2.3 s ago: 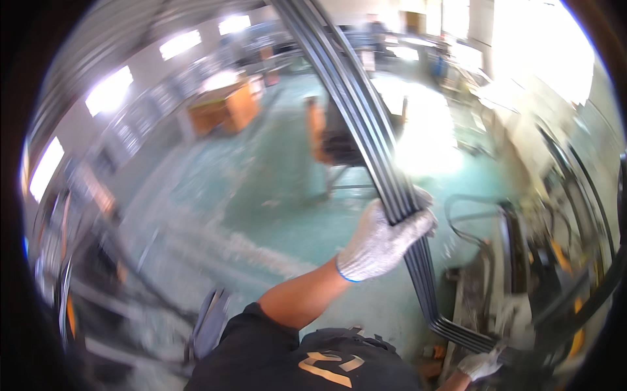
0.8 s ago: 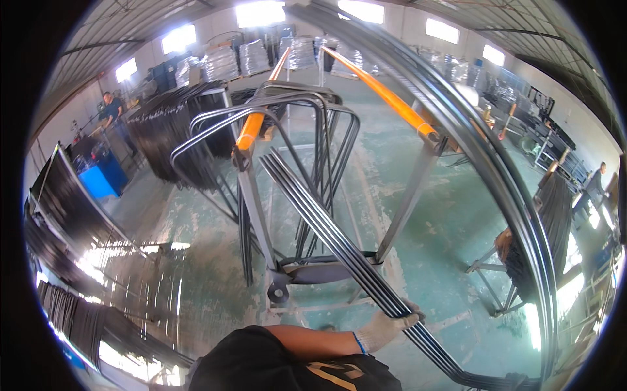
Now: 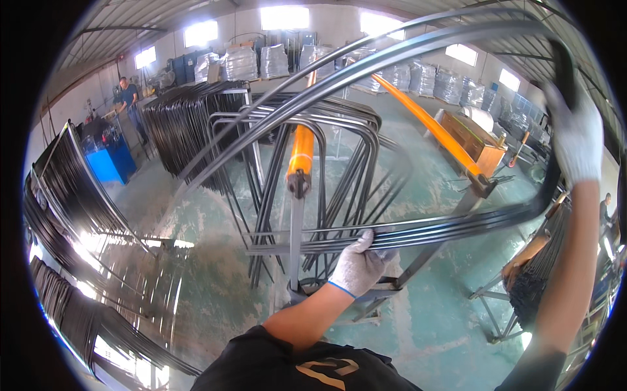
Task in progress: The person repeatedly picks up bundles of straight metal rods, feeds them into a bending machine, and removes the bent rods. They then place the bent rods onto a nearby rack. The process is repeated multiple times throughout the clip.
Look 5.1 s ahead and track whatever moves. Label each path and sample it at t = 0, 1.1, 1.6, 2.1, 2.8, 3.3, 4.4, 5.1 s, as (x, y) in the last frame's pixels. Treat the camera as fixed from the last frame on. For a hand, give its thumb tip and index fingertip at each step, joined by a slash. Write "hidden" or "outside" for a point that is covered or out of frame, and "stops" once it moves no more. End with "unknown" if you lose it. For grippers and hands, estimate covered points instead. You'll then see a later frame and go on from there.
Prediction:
bundle of bent metal rods: (534, 200) (344, 145) (337, 146) (345, 147) (351, 149) (369, 145) (369, 145) (358, 143)
left hand: (370, 232)/(383, 231) (393, 162)/(375, 142) (389, 207)/(384, 194) (364, 193)/(362, 185) (358, 147)/(352, 136) (371, 203)/(382, 168) (273, 74)/(265, 73) (338, 174)/(333, 162)
right hand: (554, 86)/(558, 87) (440, 155)/(452, 125) (389, 158)/(392, 127) (408, 165)/(402, 138) (438, 170)/(450, 142) (479, 171)/(484, 156) (481, 167)/(476, 157) (349, 148)/(338, 120)

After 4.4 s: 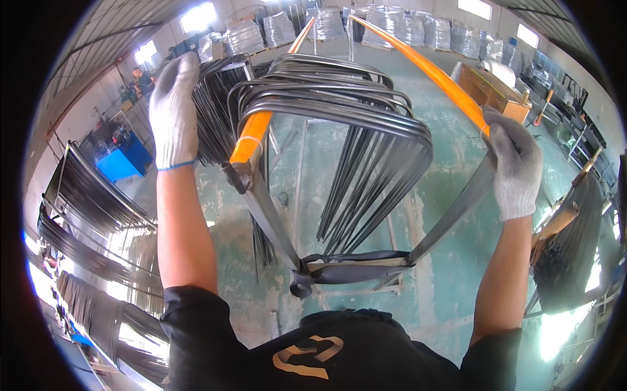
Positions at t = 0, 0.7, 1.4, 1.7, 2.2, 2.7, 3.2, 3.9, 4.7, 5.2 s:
bundle of bent metal rods: (338, 112) (326, 109) (338, 73) (334, 54) (334, 55) (334, 55) hidden hidden hidden hidden
left hand: (200, 57)/(203, 56) (276, 162)/(268, 148) (265, 182)/(247, 173) (271, 173)/(250, 161) (257, 136)/(251, 137) (272, 138)/(249, 125) (495, 287)/(499, 284) (537, 253)/(538, 253) (564, 250)/(565, 250) (566, 239)/(566, 239)
right hand: (497, 129)/(489, 116) (307, 119)/(281, 88) (294, 49)/(297, 49) (318, 48)/(320, 29) (354, 251)/(363, 232) (424, 343)/(430, 339) (490, 321)/(493, 318) (565, 277)/(567, 284) (571, 257)/(570, 267) (571, 263)/(568, 276)

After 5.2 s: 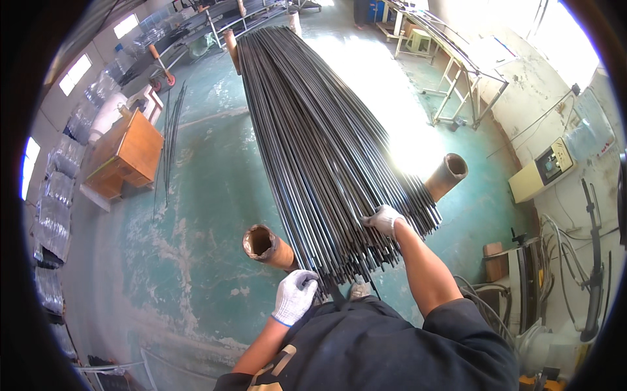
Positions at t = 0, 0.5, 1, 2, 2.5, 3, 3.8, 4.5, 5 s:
bundle of dark metal rods: (338, 156) (344, 189) (355, 258) outside outside outside outside outside outside
left hand: (315, 282)/(315, 278) (326, 264)/(330, 263) (349, 226)/(356, 232) (528, 329)/(530, 324) (551, 299)/(548, 303) (548, 319)/(546, 323) (561, 330)/(557, 335) (560, 313)/(556, 320) (555, 286)/(554, 290)
right hand: (360, 221)/(376, 216) (383, 285)/(394, 288) outside outside outside unknown

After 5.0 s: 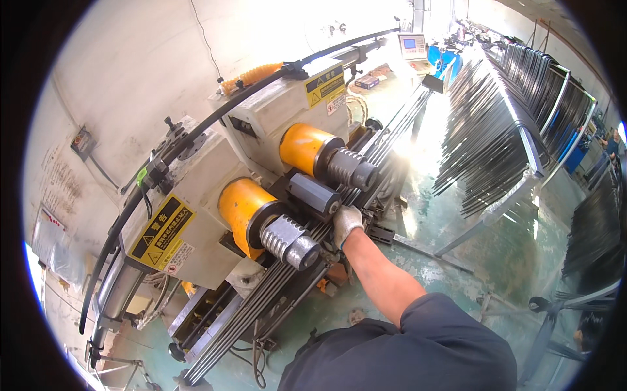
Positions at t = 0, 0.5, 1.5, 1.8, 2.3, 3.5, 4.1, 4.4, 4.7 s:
bundle of dark metal rods: (323, 233) (312, 240) (321, 232) (313, 246) (288, 272) (293, 280) (339, 292) (329, 295) (308, 280)
left hand: (175, 380)/(179, 376) (188, 366)/(193, 358) (198, 347)/(203, 339) (211, 351)/(216, 339) (202, 368)/(205, 357) outside (258, 371)/(255, 368) (262, 364)/(257, 360) (258, 360)/(253, 354)
right hand: (332, 202)/(327, 204) (328, 207)/(323, 205) (334, 205)/(328, 207) (335, 230)/(333, 225) (364, 227)/(365, 224) (358, 325)/(367, 323) (376, 274)/(380, 268) (370, 264)/(371, 265) (377, 287)/(382, 285)

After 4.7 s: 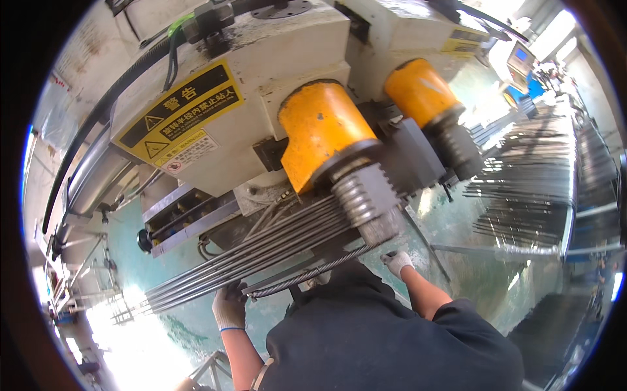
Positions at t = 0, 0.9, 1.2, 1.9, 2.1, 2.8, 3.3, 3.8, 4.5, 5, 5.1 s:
bundle of dark metal rods: (328, 220) (390, 183) (413, 195) (423, 196) (409, 194) (407, 193) (406, 195) (408, 196) (418, 196) (428, 199) (429, 200)
left hand: (236, 287)/(233, 277) (164, 288)/(170, 269) (76, 293)/(79, 253) unknown
right hand: (383, 257)/(387, 256) (432, 166)/(415, 159) (423, 155)/(412, 149) (419, 148)/(415, 139) (415, 147)/(413, 137) (402, 151)/(404, 138) (402, 151)/(403, 138) (407, 150)/(405, 140) (402, 156)/(403, 146) (408, 159)/(409, 149) (410, 157)/(409, 149)

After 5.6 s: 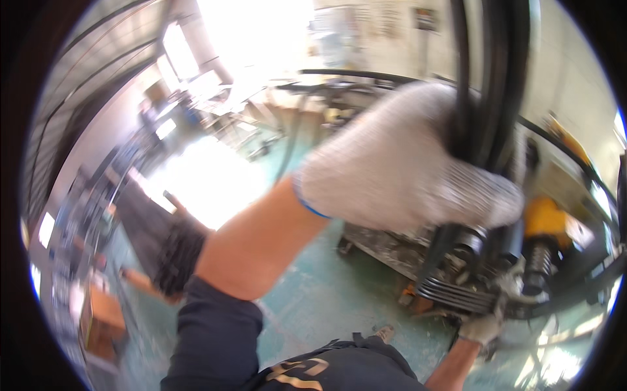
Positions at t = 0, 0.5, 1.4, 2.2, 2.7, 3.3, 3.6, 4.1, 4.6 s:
bundle of dark metal rods: (475, 301) (377, 334) outside hidden hidden hidden hidden hidden hidden
left hand: (507, 211)/(496, 177) (179, 325)/(175, 320) unknown
right hand: (501, 297)/(499, 287) (446, 247)/(440, 244) (169, 349)/(179, 343) unknown

